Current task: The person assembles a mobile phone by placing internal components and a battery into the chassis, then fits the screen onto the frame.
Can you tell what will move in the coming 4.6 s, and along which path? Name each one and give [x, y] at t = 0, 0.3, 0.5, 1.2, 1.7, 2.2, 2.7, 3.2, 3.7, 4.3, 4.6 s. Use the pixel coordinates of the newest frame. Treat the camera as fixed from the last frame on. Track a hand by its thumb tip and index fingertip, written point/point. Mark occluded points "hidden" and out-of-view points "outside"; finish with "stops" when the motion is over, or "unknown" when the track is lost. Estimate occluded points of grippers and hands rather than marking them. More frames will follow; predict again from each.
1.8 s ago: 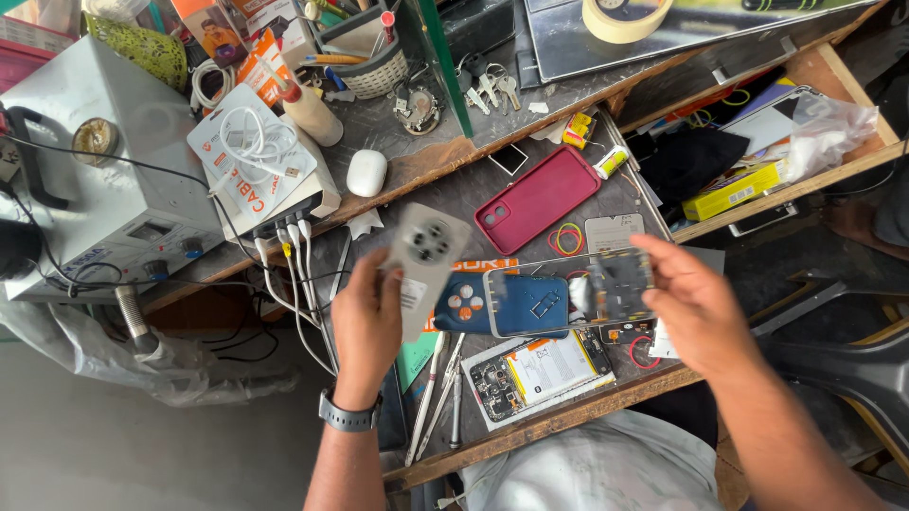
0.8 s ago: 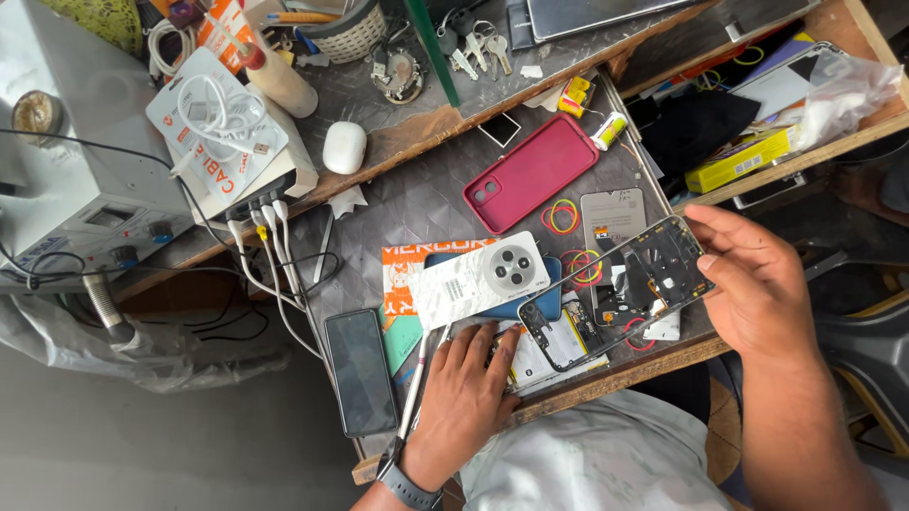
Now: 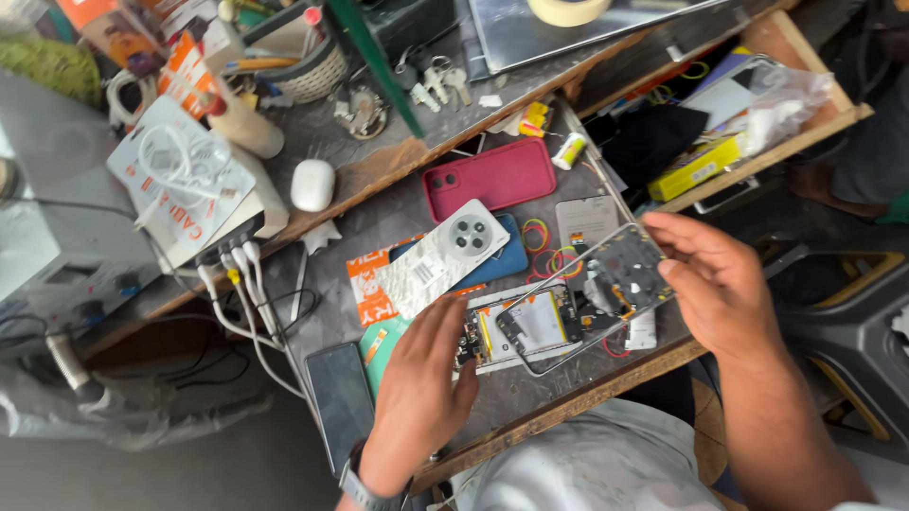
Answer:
phone midframe with black cover plate: [589, 299] [562, 307] [540, 312] [497, 335] [502, 333] [511, 329] [502, 330] [490, 326] stops
white combo LCD packet: [517, 338] [479, 289] stops
left hand: [473, 373]/[470, 296] [561, 387]/[502, 300] [571, 388]/[499, 301] [442, 383]/[409, 341] [446, 369]/[434, 336] [458, 362]/[449, 333] [454, 365]/[439, 338] [448, 364]/[423, 340] stops
right hand: [662, 267]/[650, 219] [618, 274]/[602, 223] [625, 366]/[580, 247] [526, 377]/[497, 345] [522, 374]/[493, 361] [533, 369]/[524, 346] [527, 361]/[524, 345] [520, 358]/[514, 338] stops

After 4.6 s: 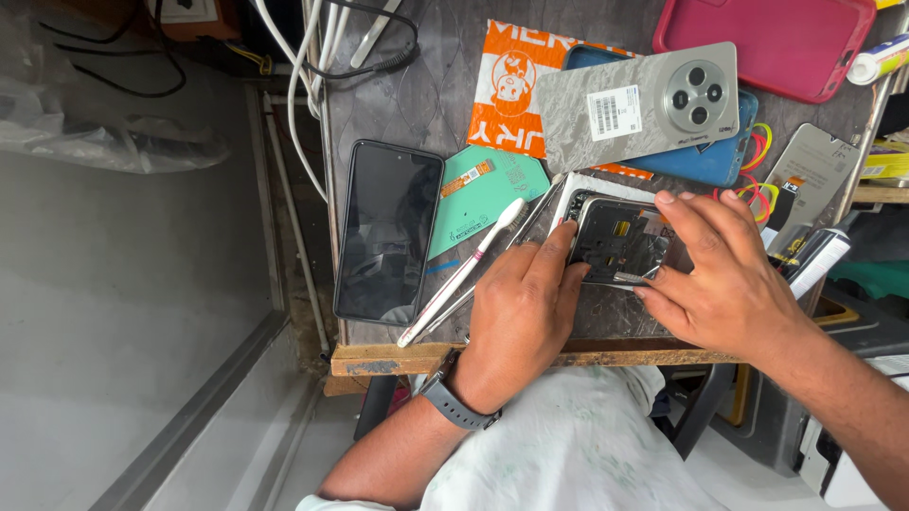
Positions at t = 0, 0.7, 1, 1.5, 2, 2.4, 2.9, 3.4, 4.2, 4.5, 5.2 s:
right hand: [642, 297]/[649, 275] [644, 294]/[649, 270] [645, 293]/[651, 273] [647, 283]/[650, 262] [642, 292]/[648, 269] [636, 296]/[641, 273] [633, 294]/[649, 273] [633, 289]/[643, 266] [634, 291]/[629, 267] [632, 294]/[628, 274] [629, 290]/[649, 279]

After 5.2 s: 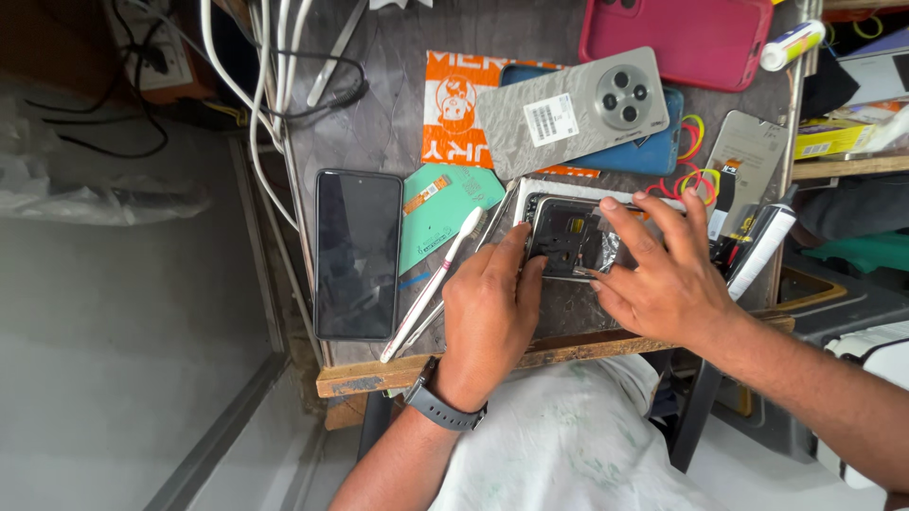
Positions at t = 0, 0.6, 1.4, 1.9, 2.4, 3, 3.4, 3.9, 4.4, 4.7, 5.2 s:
phone midframe with black cover plate: [608, 243] [616, 239] [649, 256] [645, 248] [638, 245] [639, 249] [639, 259] [651, 276] [657, 284] [657, 298] [686, 303]
phone chassis with battery and screen: [604, 240] [604, 240] [643, 254] [639, 247] [633, 244] [633, 248] [634, 258] [643, 280] [649, 286] [650, 299] [677, 304]
left hand: [539, 261]/[526, 225] [547, 257]/[531, 222] [585, 275]/[571, 207] [570, 282]/[600, 186] [554, 280]/[580, 198] [549, 280]/[579, 195] [550, 292]/[571, 220] [577, 280]/[568, 268] [584, 272]/[580, 275] [598, 298]/[586, 293] [649, 300]/[643, 283]
right hand: [596, 285]/[613, 273] [603, 286]/[613, 268] [631, 300]/[632, 217] [661, 294]/[687, 204] [659, 295]/[680, 210] [669, 296]/[696, 213] [669, 302]/[697, 218] [732, 282]/[721, 262] [771, 280]/[731, 263] [771, 314]/[736, 287] [761, 324]/[732, 296]

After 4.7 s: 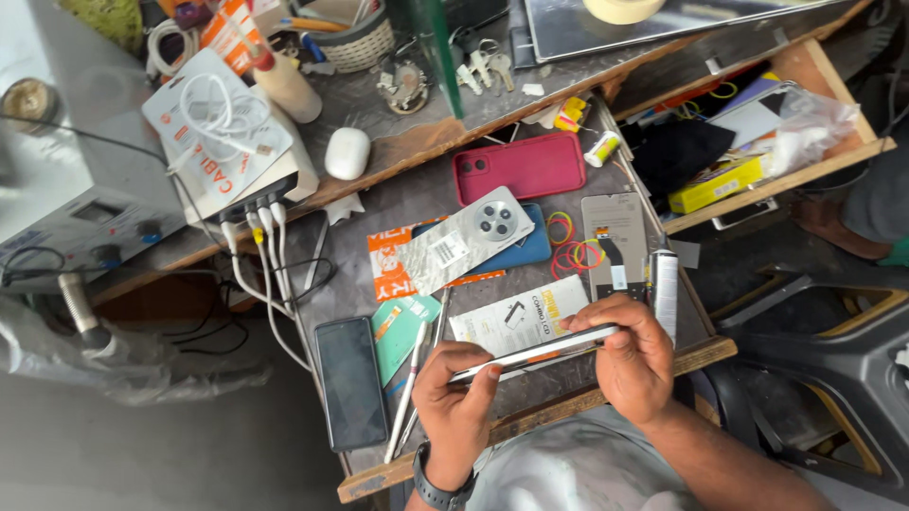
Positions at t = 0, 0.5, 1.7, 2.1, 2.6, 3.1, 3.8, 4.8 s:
phone midframe with black cover plate: [537, 353] [549, 352] [557, 361] [554, 356] [541, 355] [527, 381] [541, 370] [532, 367]
phone chassis with battery and screen: [537, 355] [549, 354] [557, 362] [553, 358] [541, 355] [527, 381] [541, 373] [532, 372]
left hand: [498, 366]/[488, 365] [518, 359]/[503, 349] [534, 352]/[521, 348] [530, 346]/[530, 337] [520, 342]/[525, 330] [521, 336]/[520, 322] [504, 353]/[507, 352] [502, 345]/[499, 348]
right hand: [618, 340]/[594, 325] [613, 350]/[593, 333] [591, 368]/[566, 341] [590, 351]/[566, 334] [592, 323]/[565, 312] [559, 325]/[536, 321] [591, 362]/[545, 343] [574, 348]/[532, 340]

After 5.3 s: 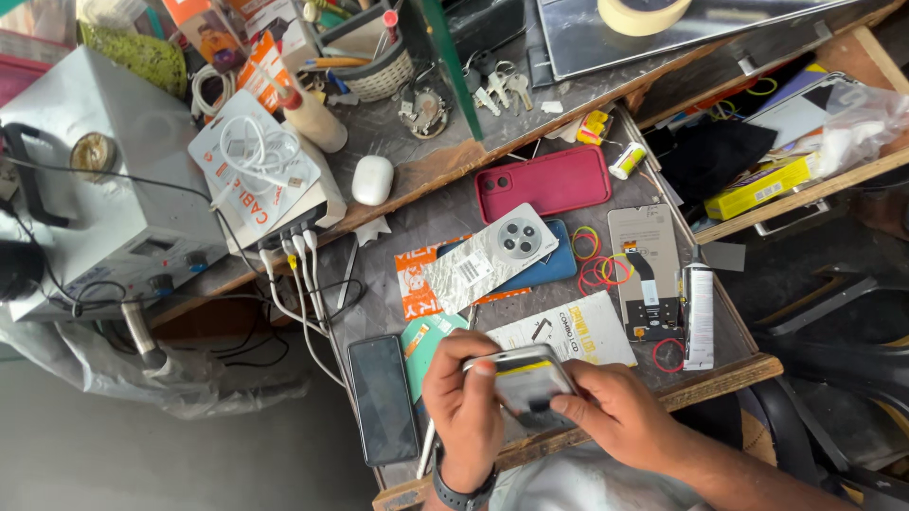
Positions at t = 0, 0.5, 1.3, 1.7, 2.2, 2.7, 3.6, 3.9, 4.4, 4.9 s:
phone midframe with black cover plate: [525, 383] [524, 385] [531, 382] [536, 380] [533, 379] [529, 380] [552, 389] [552, 394] [540, 380] [530, 360]
phone chassis with battery and screen: [525, 385] [524, 386] [531, 382] [536, 380] [533, 379] [529, 379] [553, 382] [553, 385] [540, 376] [529, 363]
left hand: [477, 358]/[483, 355] [497, 372]/[497, 365] [529, 391]/[512, 376] [532, 390]/[499, 375] [512, 384]/[482, 376] [512, 389]/[480, 379] [524, 398]/[488, 387] [532, 402]/[495, 393] [525, 392]/[492, 385] [478, 364]/[468, 361]
right hand: [549, 399]/[549, 392] [552, 401]/[549, 385] [557, 403]/[536, 358] [559, 392]/[559, 367] [581, 385]/[574, 363] [581, 381]/[578, 366] [607, 389]/[612, 379] [595, 401]/[603, 378] [590, 395]/[595, 347] [607, 348]/[587, 330]

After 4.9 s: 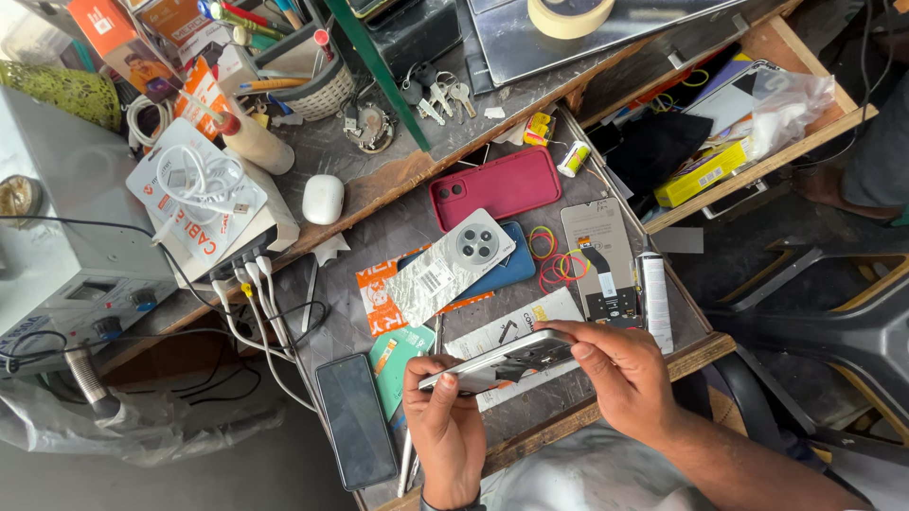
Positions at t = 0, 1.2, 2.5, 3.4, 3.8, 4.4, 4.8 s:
phone midframe with black cover plate: [500, 363] [523, 409] [499, 402] [508, 387] [499, 389] [524, 398] [531, 406]
phone chassis with battery and screen: [500, 366] [522, 401] [499, 395] [507, 380] [499, 380] [520, 386] [523, 391]
left hand: [448, 374]/[439, 372] [493, 418]/[486, 408] [499, 411]/[483, 399] [434, 396]/[429, 376] [411, 407]/[410, 391] [493, 411]/[446, 395] [505, 422]/[442, 401]
right hand: [574, 343]/[555, 327] [532, 409]/[504, 380] [519, 407]/[500, 372] [555, 409]/[539, 355] [585, 390]/[560, 363] [558, 405]/[561, 381] [572, 407]/[573, 385]

